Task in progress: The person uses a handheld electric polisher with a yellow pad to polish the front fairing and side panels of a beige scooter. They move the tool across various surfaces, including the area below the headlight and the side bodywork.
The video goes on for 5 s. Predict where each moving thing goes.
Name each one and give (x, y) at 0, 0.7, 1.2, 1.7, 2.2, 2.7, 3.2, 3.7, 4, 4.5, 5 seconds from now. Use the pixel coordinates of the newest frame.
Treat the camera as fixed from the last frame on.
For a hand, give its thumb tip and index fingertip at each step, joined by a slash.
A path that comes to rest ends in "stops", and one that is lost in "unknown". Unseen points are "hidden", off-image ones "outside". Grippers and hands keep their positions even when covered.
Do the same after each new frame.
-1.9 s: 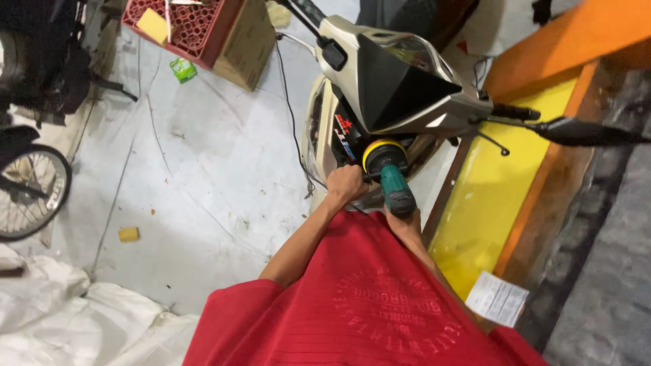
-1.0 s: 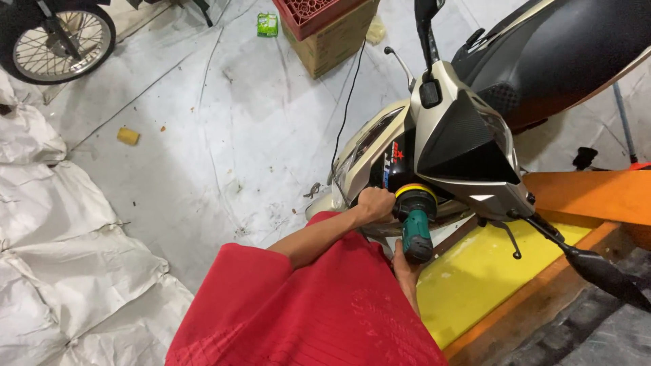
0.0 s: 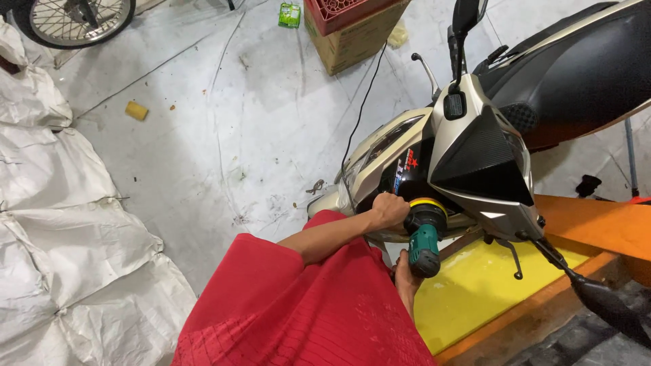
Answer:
teal electric polisher with yellow pad: (424, 235) (417, 233) (419, 228) (423, 219) (420, 219) (425, 225) (417, 212) (402, 207) (394, 207) (374, 204) (387, 204)
left hand: (401, 214)/(398, 212) (391, 220)/(388, 214) (397, 218)/(392, 210) (400, 212)/(392, 207) (397, 212)/(389, 205) (401, 211)/(395, 205) (389, 211)/(383, 204) (374, 207)/(372, 203) (369, 206)/(365, 202) (359, 210)/(350, 204) (374, 204)/(366, 202)
right hand: (404, 249)/(402, 257) (399, 247)/(395, 262) (400, 243)/(414, 247) (404, 239)/(409, 242) (401, 243)/(406, 245) (405, 242)/(407, 241) (401, 239)/(411, 234) (388, 237)/(408, 229) (386, 233)/(402, 224) (380, 241)/(390, 225) (387, 237)/(402, 221)

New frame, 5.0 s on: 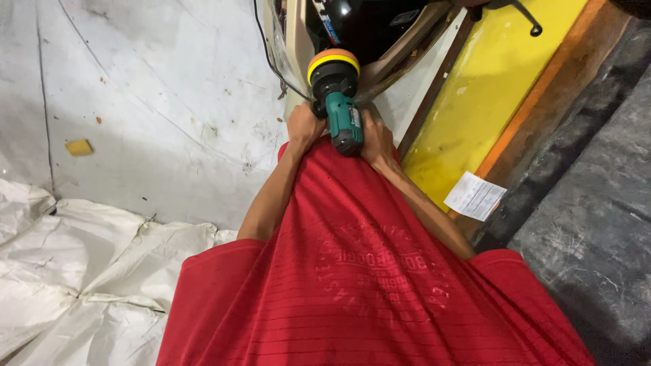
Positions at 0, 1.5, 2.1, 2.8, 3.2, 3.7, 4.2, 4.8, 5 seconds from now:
teal electric polisher with yellow pad: (338, 103) (380, 107) (335, 110) (358, 86) (348, 89) (343, 79) (332, 91) stops
left hand: (326, 111)/(318, 114) (354, 117)/(340, 118) (321, 125)/(310, 127) (344, 100)/(326, 100) (334, 105)/(320, 108) (328, 95)/(315, 97) (327, 108)/(318, 108) (329, 110)/(320, 110) (328, 114)/(319, 112)
right hand: (357, 139)/(361, 112) (375, 146)/(384, 138) (344, 151)/(355, 132) (362, 133)/(373, 113) (356, 137)/(369, 117) (347, 126)/(363, 109) (353, 136)/(363, 119) (354, 139)/(366, 122) (352, 140)/(365, 126)

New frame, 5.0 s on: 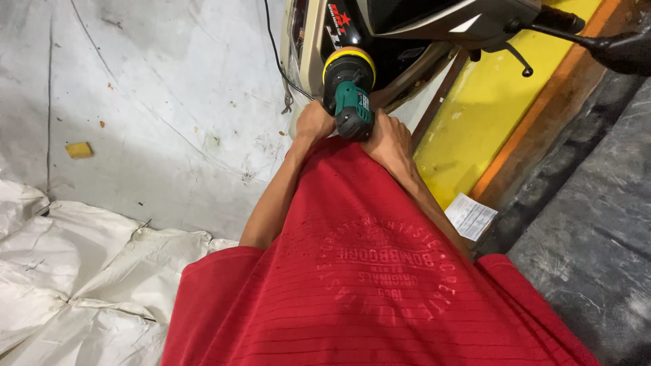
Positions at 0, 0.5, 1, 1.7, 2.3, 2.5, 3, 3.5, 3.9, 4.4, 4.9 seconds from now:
teal electric polisher with yellow pad: (350, 94) (354, 97) (353, 98) (363, 99) (360, 96) (355, 93) (329, 103) (324, 103) (354, 81) (378, 73) (325, 88)
left hand: (341, 114)/(331, 113) (345, 111)/(335, 112) (340, 111)/(332, 111) (344, 112)/(330, 115) (337, 107)/(320, 100) (329, 95)/(314, 90) (306, 93)/(294, 88) (296, 96)/(288, 89) (323, 76)/(315, 59) (348, 61)/(340, 43) (299, 87)/(288, 77)
right hand: (364, 138)/(377, 125) (368, 143)/(378, 125) (366, 146)/(377, 125) (368, 150)/(380, 125) (364, 128)/(371, 114) (347, 130)/(368, 117) (304, 129)/(325, 125) (297, 126)/(298, 127) (329, 107)/(336, 104) (351, 101)/(354, 104) (304, 119)/(313, 115)

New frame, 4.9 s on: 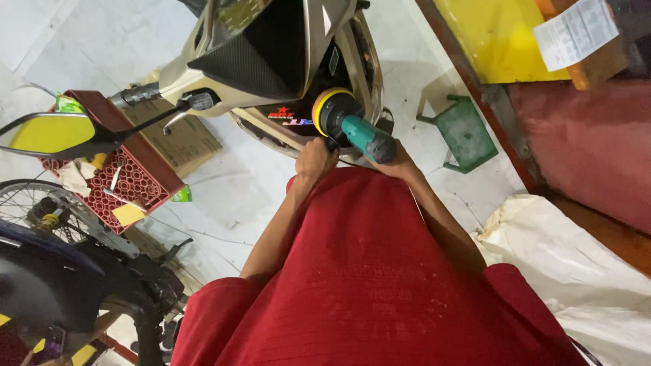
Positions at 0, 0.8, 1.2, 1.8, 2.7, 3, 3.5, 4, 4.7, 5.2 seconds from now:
teal electric polisher with yellow pad: (352, 125) (358, 128) (362, 94) (365, 93) (356, 148) (356, 157) (348, 155) (311, 136) (332, 87) (346, 75)
left hand: (337, 149)/(327, 151) (343, 150)/(335, 148) (342, 121)/(327, 118) (342, 119)/(330, 117) (345, 168)/(338, 166) (346, 177)/(339, 178) (340, 173)/(333, 172) (304, 154)/(297, 157) (315, 110)/(309, 109) (321, 102)/(311, 100)
right hand: (365, 155)/(368, 144) (369, 159)/(372, 145) (373, 127)/(378, 105) (377, 124)/(378, 109) (369, 179)/(375, 169) (369, 186)/(377, 174) (365, 181)/(370, 168) (332, 164)/(340, 156) (349, 118)/(361, 111) (357, 109)/(361, 96)

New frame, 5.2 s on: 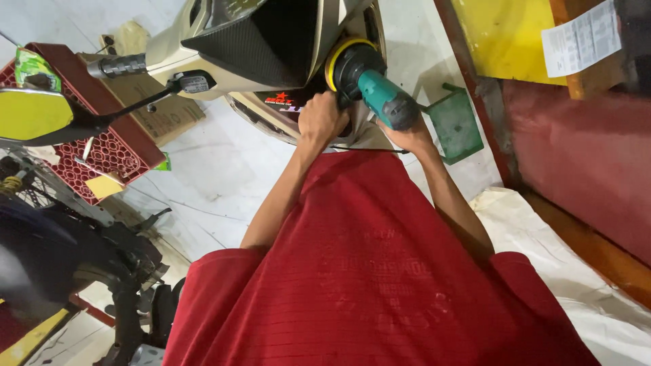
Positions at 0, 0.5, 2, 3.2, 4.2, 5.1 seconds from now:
teal electric polisher with yellow pad: (370, 83) (361, 130) (357, 136) (275, 154) (367, 151) (385, 87)
left hand: (342, 112)/(330, 107) (344, 152)/(336, 148) (340, 159)/(334, 155) (282, 172)/(276, 177) (360, 170)/(354, 168) (357, 112)/(347, 111)
right hand: (378, 120)/(383, 105) (374, 161)/(381, 157) (373, 168)/(381, 161) (310, 188)/(306, 157) (385, 181)/(385, 166) (389, 121)/(393, 108)

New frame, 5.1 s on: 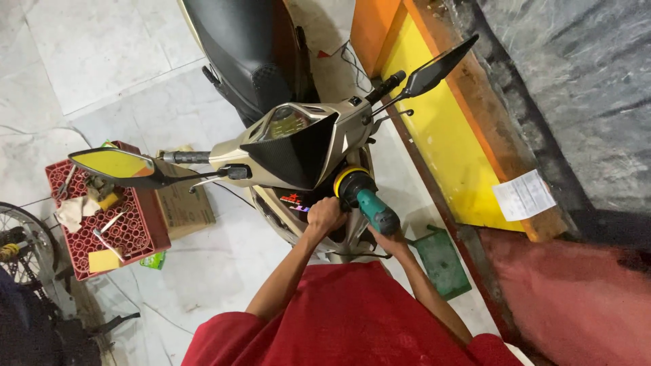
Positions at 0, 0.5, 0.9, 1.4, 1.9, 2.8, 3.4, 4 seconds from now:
teal electric polisher with yellow pad: (366, 200) (352, 236) (346, 246) (346, 259) (347, 245) (371, 208) (342, 250) (340, 243)
left hand: (344, 212)/(336, 212) (339, 253)/(329, 254) (332, 263)/(325, 262) (336, 276)/(329, 275) (334, 261)/(327, 260) (351, 224)/(341, 220) (331, 270)/(326, 268) (326, 258)/(321, 256)
right hand: (368, 227)/(373, 219) (359, 262)/(362, 251) (360, 276)/(367, 261) (360, 288)/(363, 275) (362, 273)/(369, 259) (375, 235)/(382, 238) (359, 282)/(363, 265) (352, 271)/(359, 266)

